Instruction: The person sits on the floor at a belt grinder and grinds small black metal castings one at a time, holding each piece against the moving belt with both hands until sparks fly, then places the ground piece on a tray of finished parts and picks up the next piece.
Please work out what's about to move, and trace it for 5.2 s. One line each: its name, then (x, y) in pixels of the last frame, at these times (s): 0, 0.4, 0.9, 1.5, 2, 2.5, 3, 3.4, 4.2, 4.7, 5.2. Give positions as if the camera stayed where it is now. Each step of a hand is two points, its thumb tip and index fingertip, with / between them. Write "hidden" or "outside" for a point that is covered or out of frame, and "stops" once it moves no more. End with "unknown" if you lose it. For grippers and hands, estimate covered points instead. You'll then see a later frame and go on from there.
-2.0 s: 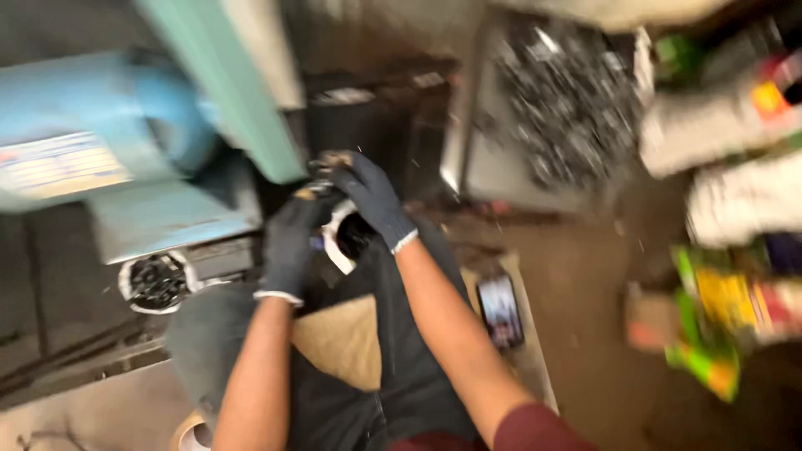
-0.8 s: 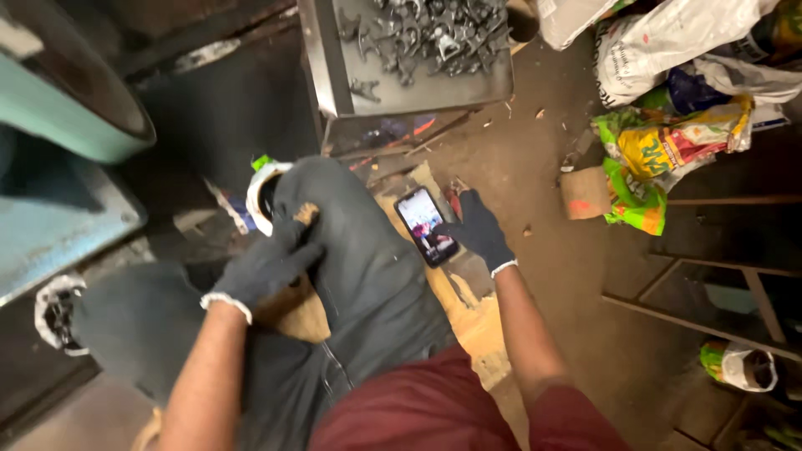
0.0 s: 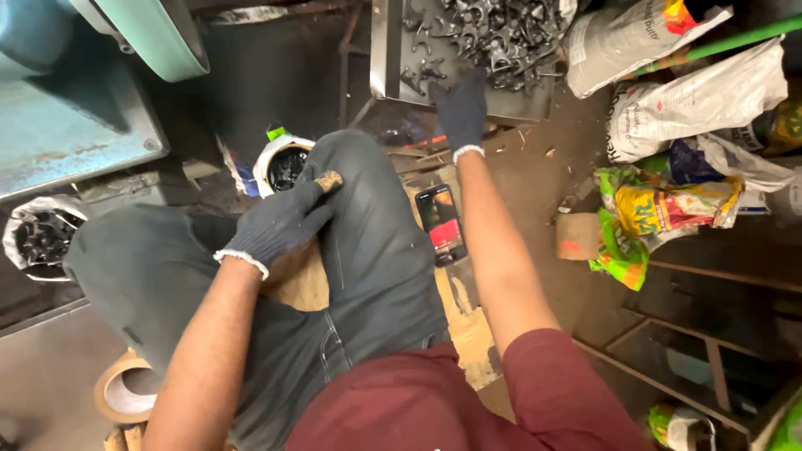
small black metal casting: hidden hidden (459, 71) (283, 172) (241, 117) (233, 116) (300, 96) (281, 119) (219, 106) (237, 107) (258, 119)
left hand: (330, 208)/(334, 180) (329, 220)/(324, 190) (330, 207)/(330, 170) (295, 187)/(283, 178) (232, 138)/(216, 142) (217, 118)/(223, 133) (280, 106)/(283, 114) (269, 135)/(255, 141) (214, 108)/(226, 113) (227, 104)/(232, 122) (252, 124)/(245, 113)
right hand: (429, 78)/(460, 55) (434, 125)/(460, 81) (438, 80)/(461, 59) (307, 167)/(313, 150) (253, 128)/(251, 127) (246, 116)/(243, 116) (299, 107)/(295, 95) (285, 130)/(283, 115) (237, 104)/(236, 107) (256, 113)/(251, 112) (276, 130)/(282, 126)

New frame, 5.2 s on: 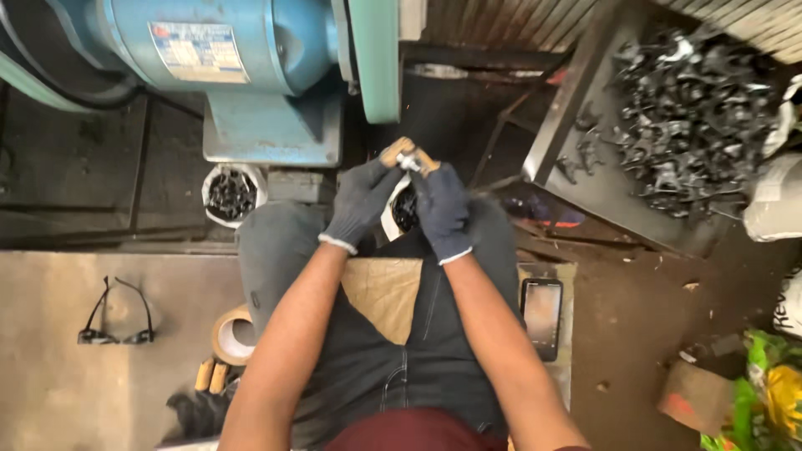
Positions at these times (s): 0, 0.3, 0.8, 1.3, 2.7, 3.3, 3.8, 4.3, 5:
small black metal casting: (409, 162) (398, 164) (404, 166) (397, 162) (435, 144) (402, 180) (395, 140) (396, 143) (393, 148)
left hand: (403, 165)/(401, 154) (397, 177)/(391, 155) (398, 174)/(394, 158) (378, 164)/(376, 149) (418, 146)/(417, 146) (391, 181)/(396, 188) (399, 159)/(394, 150) (382, 147)/(383, 154) (385, 156)/(395, 157)
right hand: (418, 175)/(424, 173) (404, 181)/(412, 177) (407, 178)/(415, 171) (401, 171)/(397, 168) (433, 152)/(434, 142) (394, 200)/(390, 166) (390, 142)/(387, 142) (392, 160)/(385, 151) (386, 157)/(379, 146)

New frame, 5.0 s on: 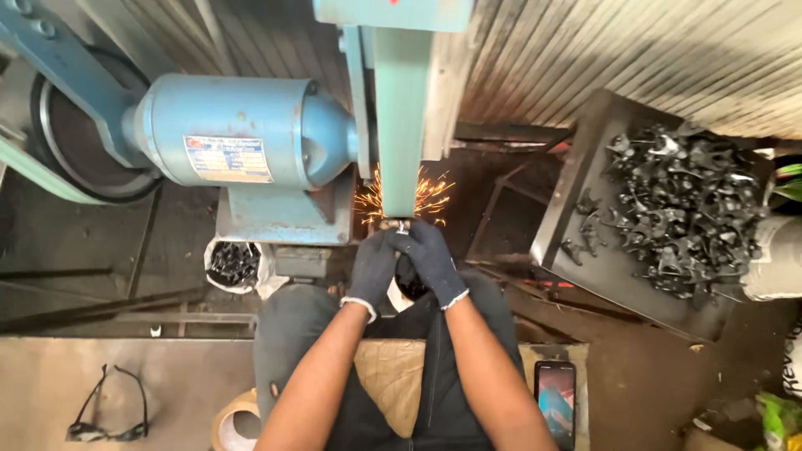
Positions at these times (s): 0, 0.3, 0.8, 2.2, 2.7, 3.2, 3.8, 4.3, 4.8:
small black metal casting: (401, 228) (416, 236) (424, 214) hidden hidden hidden hidden hidden hidden
small black metal casting: (571, 249) (571, 249) (571, 249) (412, 251) (390, 233) (411, 221) (400, 224) (413, 245) (394, 225)
left hand: (392, 235)/(402, 235) (400, 242)/(407, 241) (415, 233)/(420, 234) (396, 261)/(394, 234) (384, 235)/(372, 246) (416, 227)/(414, 226) (396, 225)/(387, 242) (411, 249)/(392, 258) (388, 226)/(386, 237)
right hand: (394, 239)/(387, 227) (408, 250)/(405, 229) (429, 210)/(430, 198) (416, 263)/(409, 254) (397, 237)/(392, 243) (432, 224)/(429, 222) (411, 228)/(405, 223) (424, 255)/(424, 246) (401, 229)/(400, 230)

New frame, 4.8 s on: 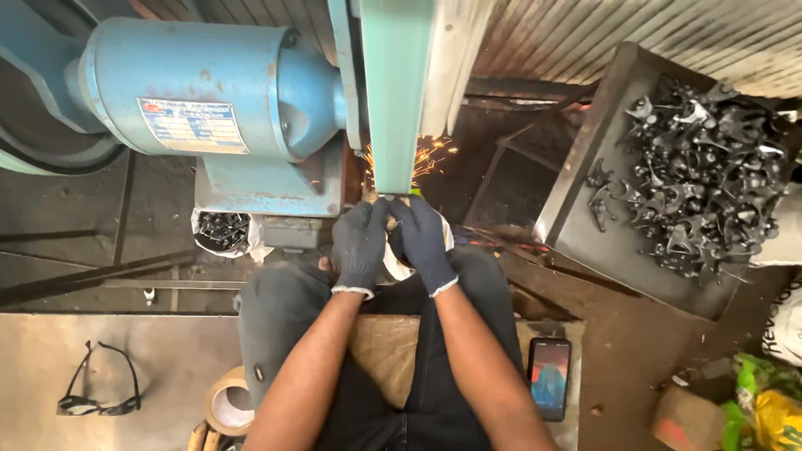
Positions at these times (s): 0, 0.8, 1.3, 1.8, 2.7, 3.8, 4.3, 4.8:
small black metal casting: (390, 199) (410, 227) (388, 201) (405, 196) (408, 265) (399, 202) (407, 229) (410, 218)
left hand: (383, 201)/(382, 211) (396, 233)/(395, 217) (378, 205)/(376, 212) (404, 202)/(401, 209) (397, 245)/(406, 247) (387, 201)/(384, 213) (396, 219)/(405, 227) (394, 212)/(397, 208)
right hand: (398, 203)/(396, 203) (415, 224)/(409, 223) (398, 204)/(395, 205) (423, 195)/(420, 196) (404, 274)/(396, 234) (392, 211)/(385, 198) (396, 238)/(390, 212) (400, 229)/(402, 203)

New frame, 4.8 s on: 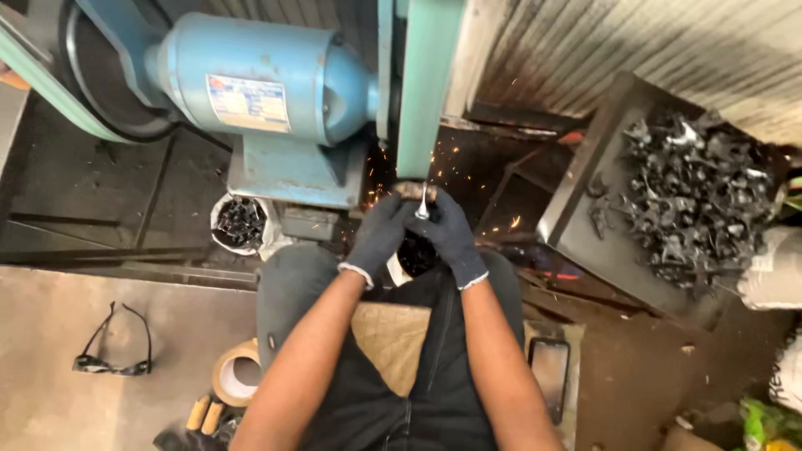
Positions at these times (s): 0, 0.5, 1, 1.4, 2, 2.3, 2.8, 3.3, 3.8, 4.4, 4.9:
small black metal casting: (422, 207) (433, 184) hidden hidden hidden hidden hidden hidden hidden hidden hidden
small black metal casting: (599, 217) (599, 217) (599, 217) (586, 221) (431, 227) (405, 201) (416, 191) (415, 199) (448, 205) (407, 189) (421, 190)
left hand: (407, 206)/(409, 204) (420, 203)/(427, 204) (407, 223)/(399, 223) (448, 245)/(447, 232) (416, 238)/(409, 214) (394, 200)/(380, 212) (412, 197)/(408, 203) (406, 203)/(402, 195) (433, 211)/(423, 212) (402, 195)/(405, 203) (414, 190)/(409, 204)
right hand: (412, 220)/(414, 197) (435, 182)/(437, 170) (532, 205)/(546, 192) (581, 224)/(593, 211) (433, 237)/(424, 228) (409, 206)/(402, 204) (431, 196)/(426, 193) (423, 207)/(417, 201) (451, 213)/(454, 199) (417, 195)/(416, 195) (426, 202)/(423, 207)

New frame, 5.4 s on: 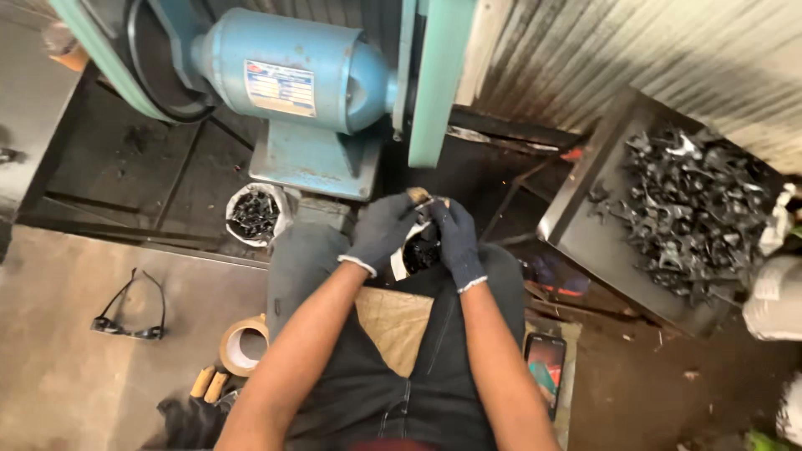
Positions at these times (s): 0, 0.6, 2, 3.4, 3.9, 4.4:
small black metal casting: (430, 203) (414, 185) (444, 225) (426, 187) (426, 211) (428, 188)
left hand: (417, 209)/(419, 195) (407, 186)/(402, 193) (441, 222)/(444, 223) (418, 188)/(410, 197) (418, 205)/(423, 216) (416, 198)/(420, 195)
right hand: (436, 206)/(428, 208) (422, 187)/(418, 189) (436, 237)/(434, 205) (418, 199)/(417, 179) (415, 225)/(411, 202) (420, 192)/(415, 183)

